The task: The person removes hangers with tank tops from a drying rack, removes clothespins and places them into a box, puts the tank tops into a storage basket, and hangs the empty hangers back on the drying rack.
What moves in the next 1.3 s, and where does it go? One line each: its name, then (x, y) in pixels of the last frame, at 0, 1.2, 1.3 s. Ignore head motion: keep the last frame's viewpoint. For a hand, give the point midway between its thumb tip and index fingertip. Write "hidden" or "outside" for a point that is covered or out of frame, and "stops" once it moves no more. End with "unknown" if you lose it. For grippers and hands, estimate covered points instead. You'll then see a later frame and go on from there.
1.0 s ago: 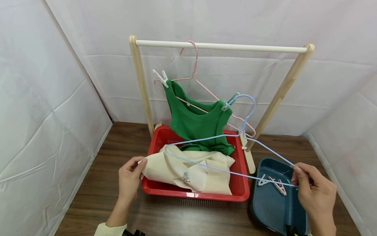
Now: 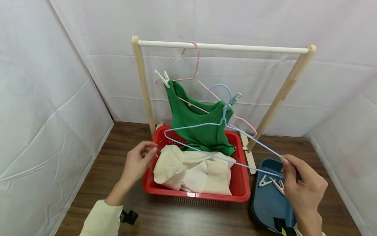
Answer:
blue wire hanger: (223, 134) (193, 107) (190, 104)
left hand: (160, 146) (151, 98) (151, 99)
right hand: (283, 155) (245, 133) (242, 130)

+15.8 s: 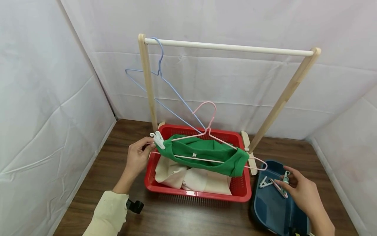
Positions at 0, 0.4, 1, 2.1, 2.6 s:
mint green clothespin: (285, 182) (284, 184) (266, 202) stops
right hand: (278, 171) (276, 173) (277, 166) (231, 153) (201, 152)

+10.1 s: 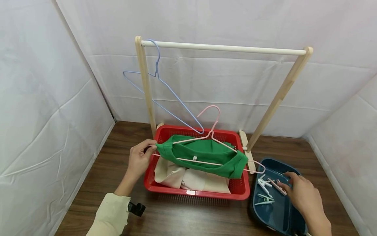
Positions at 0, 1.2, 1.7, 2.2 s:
pink wire hanger: (210, 142) (209, 142) (206, 140) (198, 138)
left hand: (160, 145) (160, 145) (157, 144) (149, 143)
right hand: (281, 177) (241, 157) (248, 157) (260, 155)

